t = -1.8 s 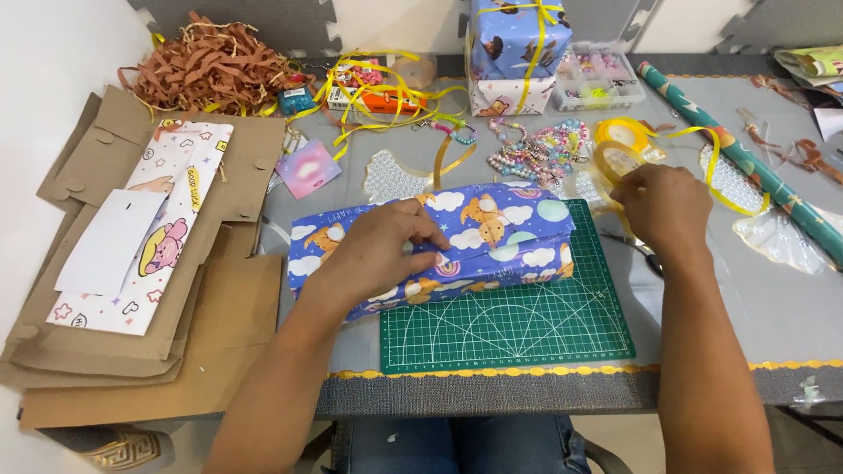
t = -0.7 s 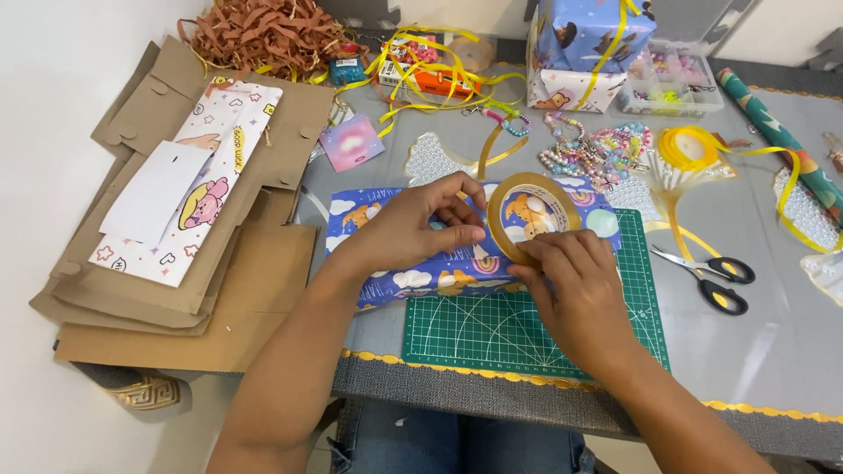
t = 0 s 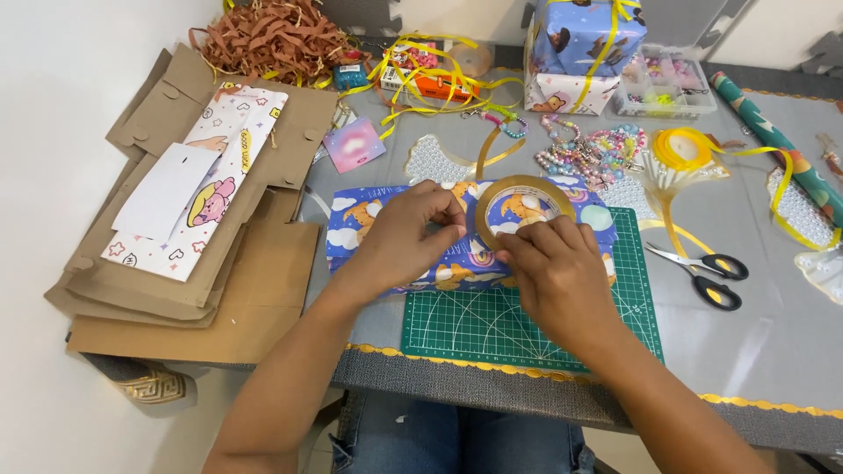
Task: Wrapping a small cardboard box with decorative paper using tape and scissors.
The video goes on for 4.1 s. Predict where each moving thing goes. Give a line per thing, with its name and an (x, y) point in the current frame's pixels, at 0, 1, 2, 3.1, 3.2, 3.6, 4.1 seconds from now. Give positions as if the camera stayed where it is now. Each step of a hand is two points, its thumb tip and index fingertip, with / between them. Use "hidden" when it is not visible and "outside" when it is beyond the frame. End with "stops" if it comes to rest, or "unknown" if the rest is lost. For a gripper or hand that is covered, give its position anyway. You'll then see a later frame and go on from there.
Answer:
roll of clear yellowish tape: (524, 216) (522, 220) (478, 238) stops
black-handled scissors: (697, 270) (697, 270) (741, 239) (456, 244) stops
left hand: (460, 230)/(459, 228) (445, 270)/(446, 267) (446, 273)/(443, 267) (440, 274)/(434, 267) stops
right hand: (503, 248)/(497, 239) (492, 262)/(500, 227) (750, 257)/(765, 232) (487, 263)/(483, 224) (486, 261)/(482, 220) (481, 260)/(485, 225) (488, 243)/(487, 230)

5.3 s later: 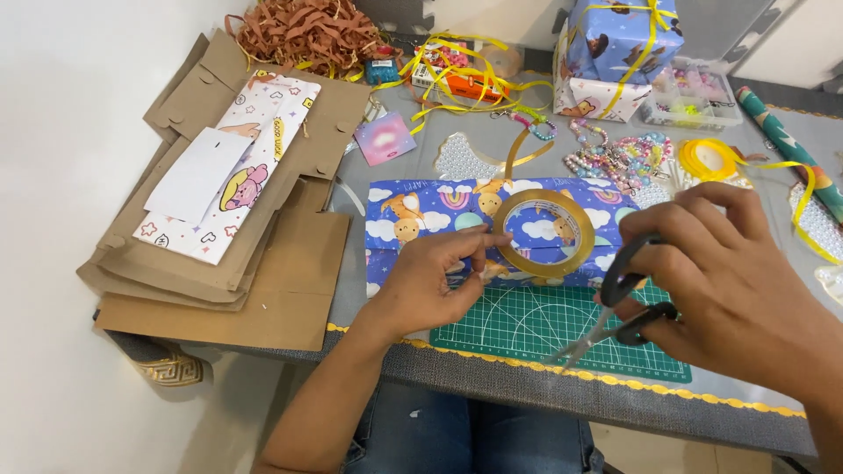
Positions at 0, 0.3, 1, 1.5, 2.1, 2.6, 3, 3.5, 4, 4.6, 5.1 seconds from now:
roll of clear yellowish tape: (543, 233) (546, 233) (746, 265) (742, 271) stops
black-handled scissors: (611, 321) (576, 283) (760, 291) (707, 310) (731, 298) stops
left hand: (483, 270)/(510, 241) (482, 277)/(485, 277) (480, 280)/(489, 280) (492, 286)/(488, 283) (488, 283)/(499, 272) (490, 285)/(518, 261) (499, 288)/(504, 220) (513, 274)/(509, 219) (513, 272)/(523, 203) (513, 274)/(513, 236) (517, 271)/(520, 252)
right hand: (631, 292)/(638, 266) (599, 280)/(598, 262) (735, 299)/(754, 284) (711, 354)/(739, 292) (504, 272)/(507, 259) (525, 265)/(530, 270) (582, 239)/(591, 220) (567, 230)/(551, 217) (562, 247)/(556, 225) (571, 242)/(578, 218) (548, 250)/(542, 247)

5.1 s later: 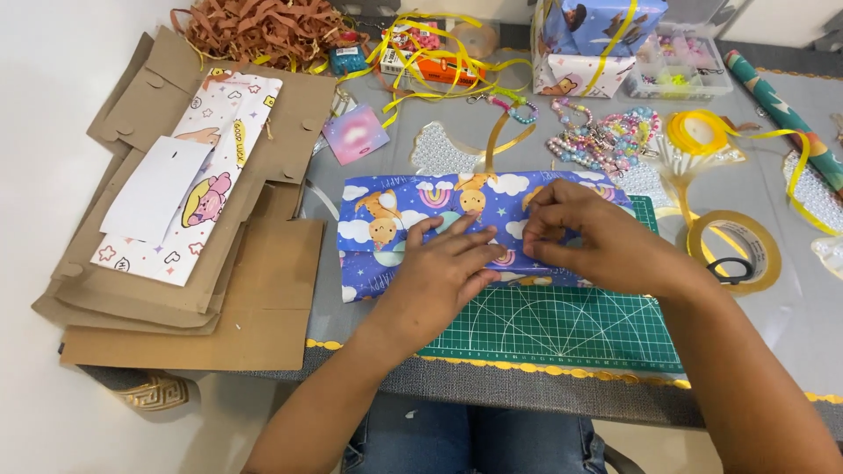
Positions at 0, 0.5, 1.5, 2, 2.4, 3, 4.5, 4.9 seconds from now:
left hand: (501, 275)/(503, 254) (500, 276)/(503, 255) (499, 276)/(503, 257) (489, 267)/(496, 252) (430, 212)/(463, 200) (529, 253)/(512, 191) (512, 277)/(497, 193) (511, 281)/(499, 189)
right hand: (532, 251)/(526, 248) (522, 245)/(522, 249) (519, 229)/(535, 206) (545, 185)/(551, 173) (567, 224)/(578, 224) (603, 273)/(583, 241) (532, 269)/(502, 216) (515, 274)/(513, 205)

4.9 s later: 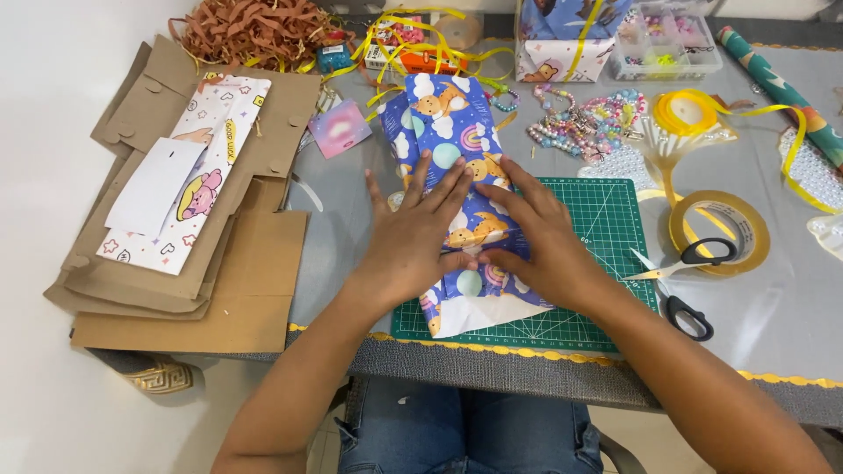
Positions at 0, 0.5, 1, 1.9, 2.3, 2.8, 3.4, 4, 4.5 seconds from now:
left hand: (480, 263)/(466, 172) (466, 261)/(458, 153) (458, 265)/(400, 158) (428, 267)/(408, 272) (413, 281)/(404, 285) (408, 296)/(416, 272) (425, 296)/(429, 303) (417, 302)/(439, 274) (430, 252)/(438, 261)
right hand: (483, 256)/(478, 187) (498, 264)/(496, 180) (458, 256)/(454, 205) (446, 257)/(428, 203) (449, 255)/(428, 199) (446, 252)/(431, 202) (446, 258)/(428, 200) (446, 255)/(428, 201) (442, 244)/(425, 200)

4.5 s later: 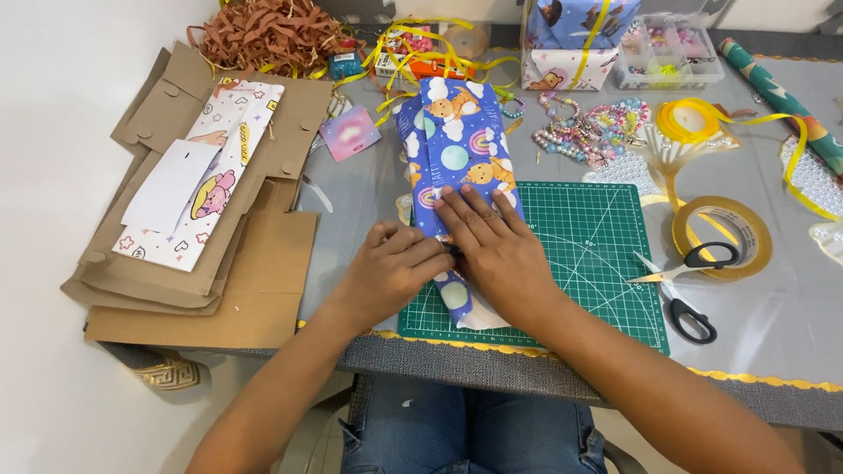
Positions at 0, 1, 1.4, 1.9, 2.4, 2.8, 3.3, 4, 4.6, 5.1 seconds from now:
box in blue cloud-and-rainbow wrapping paper: (462, 196) (461, 194) (461, 193) (460, 193) (459, 191) (463, 193) (461, 189) (465, 192) (467, 192) (488, 206)
left hand: (439, 252)/(446, 262) (461, 253)/(388, 175) (458, 270)/(387, 172) (460, 256)/(360, 163) (459, 256)/(362, 169) (462, 274)/(374, 172) (464, 275)/(378, 170) (464, 271)/(390, 184) (470, 293)/(482, 274) (520, 385)/(464, 297)
right hand: (450, 246)/(435, 202) (463, 264)/(438, 204) (467, 263)/(438, 203) (454, 252)/(444, 197) (472, 256)/(429, 190) (461, 261)/(435, 191) (461, 302)/(437, 203) (504, 242)/(508, 170) (526, 265)/(545, 278) (510, 310)/(515, 324)

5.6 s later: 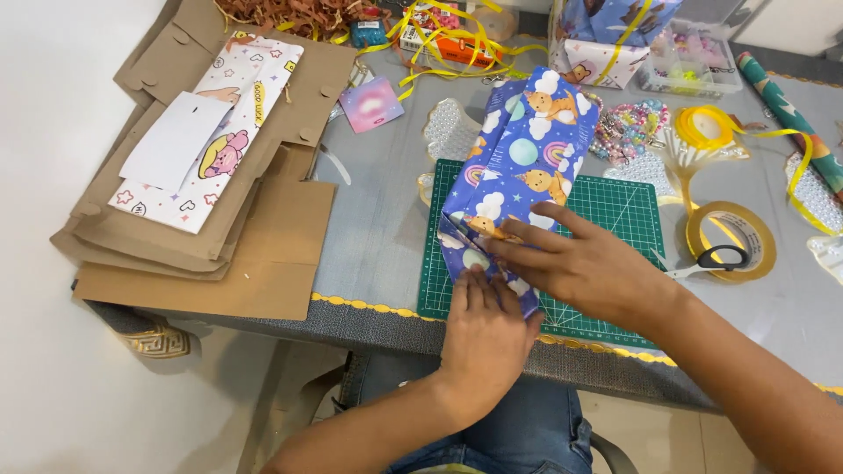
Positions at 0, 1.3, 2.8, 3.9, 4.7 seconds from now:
left hand: (540, 316)/(495, 277) (468, 278)/(456, 235) (468, 281)/(513, 255) (485, 294)/(497, 260) (472, 329)/(472, 288)
right hand: (547, 272)/(500, 259) (490, 264)/(501, 214) (520, 258)/(497, 206) (496, 244)/(501, 205) (494, 303)/(481, 277)

